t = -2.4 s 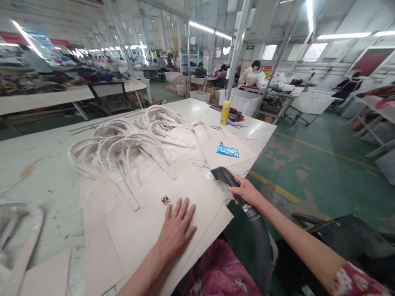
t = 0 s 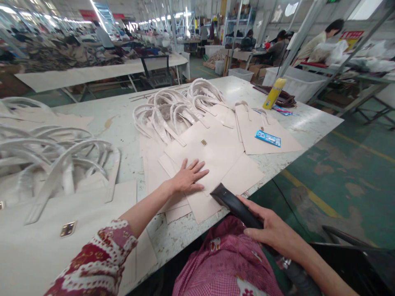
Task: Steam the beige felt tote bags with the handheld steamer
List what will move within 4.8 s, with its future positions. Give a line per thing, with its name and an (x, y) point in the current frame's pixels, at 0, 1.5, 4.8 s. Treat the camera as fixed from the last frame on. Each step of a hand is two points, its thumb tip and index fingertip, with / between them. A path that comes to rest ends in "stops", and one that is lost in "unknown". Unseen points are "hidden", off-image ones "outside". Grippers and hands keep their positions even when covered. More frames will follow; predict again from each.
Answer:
black handheld steamer with hose: (238, 207) (232, 207) (223, 174)
beige felt tote bag panel: (205, 156) (203, 158) (209, 165)
left hand: (203, 187)/(208, 172) (202, 185)/(206, 176) (191, 143)/(185, 142)
right hand: (246, 230)/(235, 197) (240, 227)/(229, 196) (224, 192)/(224, 168)

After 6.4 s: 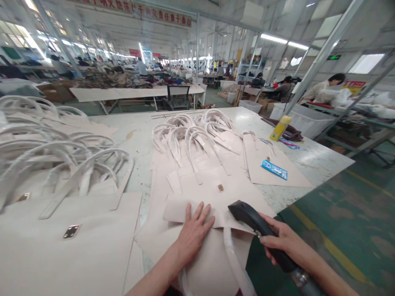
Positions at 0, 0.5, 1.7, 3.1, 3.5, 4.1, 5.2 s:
black handheld steamer with hose: (256, 224) (250, 235) (198, 218) (209, 231) (283, 257) (252, 185) (226, 184)
beige felt tote bag panel: (207, 234) (205, 237) (199, 238) hidden (205, 231) (211, 221) (198, 237)
beige felt tote bag panel: (221, 189) (221, 189) (221, 189) (221, 189) (221, 189) (213, 183) (207, 198)
left hand: (204, 228)/(217, 218) (211, 238)/(222, 229) (217, 254)/(217, 233) unknown
right hand: (264, 239)/(255, 212) (257, 254)/(243, 222) (203, 233)/(191, 207) (221, 256)/(212, 216) (289, 281)/(286, 247) (250, 193)/(249, 180) (230, 194)/(224, 177)

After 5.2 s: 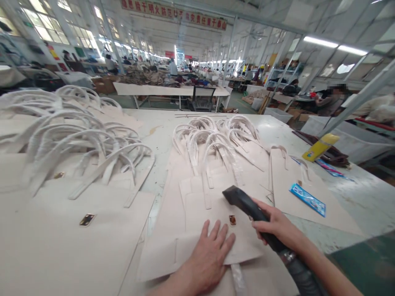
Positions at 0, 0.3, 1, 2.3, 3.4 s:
black handheld steamer with hose: (249, 208) (214, 208) (244, 209) (301, 237) (278, 231)
beige felt tote bag panel: (207, 263) (198, 269) (216, 269) (199, 260) (194, 281)
beige felt tote bag panel: (225, 222) (217, 226) (223, 227) (260, 252) (248, 255)
left hand: (232, 265)/(236, 236) (233, 269)/(236, 240) (224, 249)/(227, 238) (230, 258)/(234, 258) (233, 271)/(236, 266)
right hand: (254, 224)/(246, 198) (218, 222)/(207, 199) (246, 223)/(243, 199) (299, 258)/(304, 239) (283, 254)/(274, 216)

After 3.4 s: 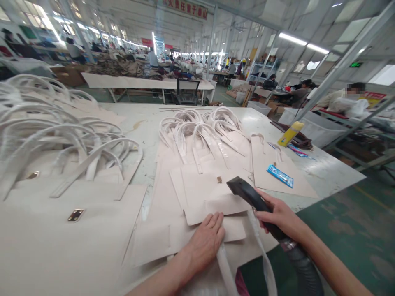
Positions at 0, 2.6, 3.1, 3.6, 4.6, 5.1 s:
black handheld steamer with hose: (253, 198) (212, 233) (217, 222) (221, 213) (242, 166) (241, 164)
beige felt tote bag panel: (188, 251) (202, 290) (197, 287) (207, 251) hidden hidden
beige felt tote bag panel: (231, 222) (202, 246) (201, 239) (225, 230) (211, 202) (202, 212)
beige felt tote bag panel: (216, 189) (216, 189) (216, 189) (216, 189) (212, 177) (211, 186)
left hand: (220, 237)/(223, 233) (224, 246)/(229, 227) (225, 251)/(226, 226) (227, 236)/(229, 211) (217, 214)/(222, 189) unknown
right hand: (255, 213)/(250, 188) (232, 260)/(215, 221) unknown

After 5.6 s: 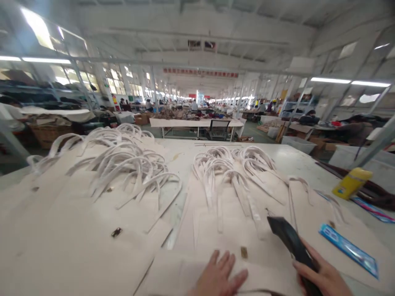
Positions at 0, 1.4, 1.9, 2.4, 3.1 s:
black handheld steamer with hose: (291, 242) (212, 217) (220, 223) (241, 225) (278, 236)
beige felt tote bag panel: (216, 280) (199, 289) (199, 287) (206, 274) (237, 277)
beige felt tote bag panel: (241, 249) (220, 239) (223, 240) (223, 239) (240, 237)
left hand: outside/(247, 276) outside/(239, 270) outside/(242, 268) (242, 275)/(239, 264) (229, 225)/(227, 213)
right hand: (296, 260)/(300, 240) (212, 227)/(210, 209) (220, 231)/(215, 214) (242, 238)/(243, 213) (276, 243)/(273, 225)

